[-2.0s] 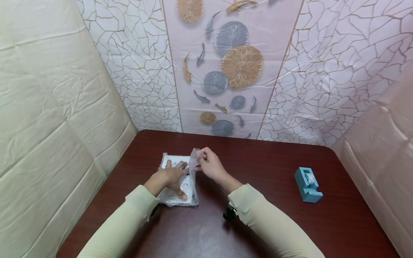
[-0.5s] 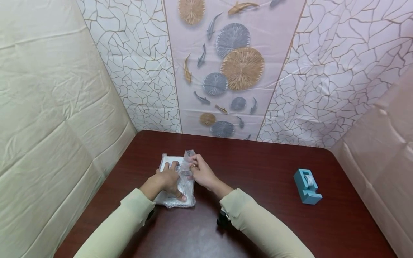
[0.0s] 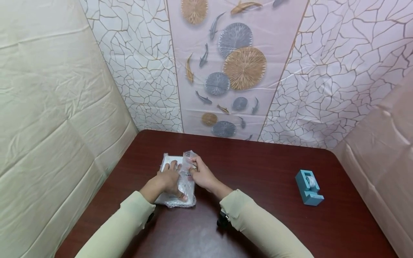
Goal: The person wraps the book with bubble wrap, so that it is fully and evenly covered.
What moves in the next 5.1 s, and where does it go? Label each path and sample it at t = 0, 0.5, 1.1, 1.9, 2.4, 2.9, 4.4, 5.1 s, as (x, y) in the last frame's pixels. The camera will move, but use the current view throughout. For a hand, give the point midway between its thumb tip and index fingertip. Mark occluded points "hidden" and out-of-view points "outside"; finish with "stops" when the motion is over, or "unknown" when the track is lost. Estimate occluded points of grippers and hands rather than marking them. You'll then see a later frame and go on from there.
right hand: (194, 165) (193, 167) (190, 170) (187, 173) (186, 176) (185, 177) (183, 183) (183, 183)

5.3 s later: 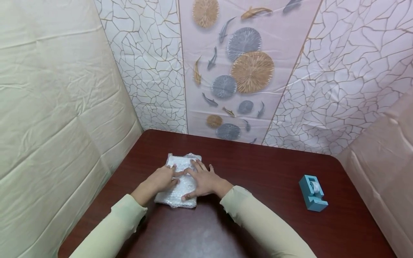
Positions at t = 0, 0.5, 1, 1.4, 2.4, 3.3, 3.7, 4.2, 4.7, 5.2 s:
left hand: (186, 176) (187, 176) (184, 177) (181, 185) stops

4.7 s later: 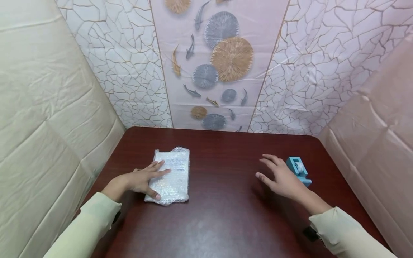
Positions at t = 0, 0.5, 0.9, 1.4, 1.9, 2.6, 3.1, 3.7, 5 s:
right hand: (261, 166) (283, 171) (298, 175) (306, 177) (308, 177) (307, 177) (307, 177) (308, 184) (308, 185)

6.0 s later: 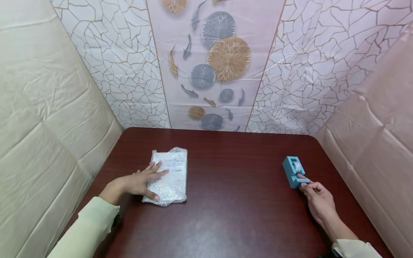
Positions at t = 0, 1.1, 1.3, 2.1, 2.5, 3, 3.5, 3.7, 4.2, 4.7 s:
strip of clear tape: (302, 182) (305, 180) (305, 178) (294, 173) (285, 173) (275, 171) (269, 169) (267, 169) (261, 168) (254, 168)
right hand: (303, 184) (308, 181) (307, 179) (296, 176) (287, 176) (278, 175) (271, 173) (269, 173) (264, 171) (257, 171)

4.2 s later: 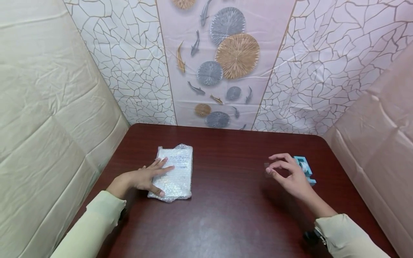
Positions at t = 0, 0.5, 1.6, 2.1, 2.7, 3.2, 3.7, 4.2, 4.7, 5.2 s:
strip of clear tape: (267, 167) (260, 167) (236, 165) (224, 165) (207, 166) (195, 171) (180, 172) (173, 171) (168, 172) (163, 172)
right hand: (270, 171) (263, 171) (241, 168) (228, 169) (213, 170) (200, 173) (185, 174) (180, 173) (174, 175) (169, 177)

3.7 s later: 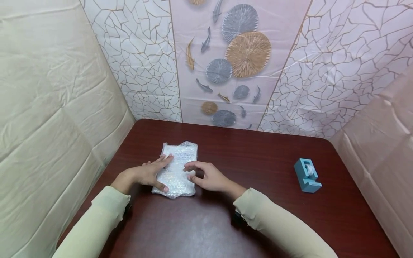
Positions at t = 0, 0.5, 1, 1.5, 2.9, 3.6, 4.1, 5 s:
strip of clear tape: (185, 169) (178, 168) (173, 169) (168, 168) hidden hidden hidden hidden
left hand: (176, 171) (176, 171) (174, 173) (174, 174) (171, 181) stops
right hand: (190, 172) (185, 170) (179, 172) (174, 174) (176, 174) (180, 172) (180, 175) (180, 175)

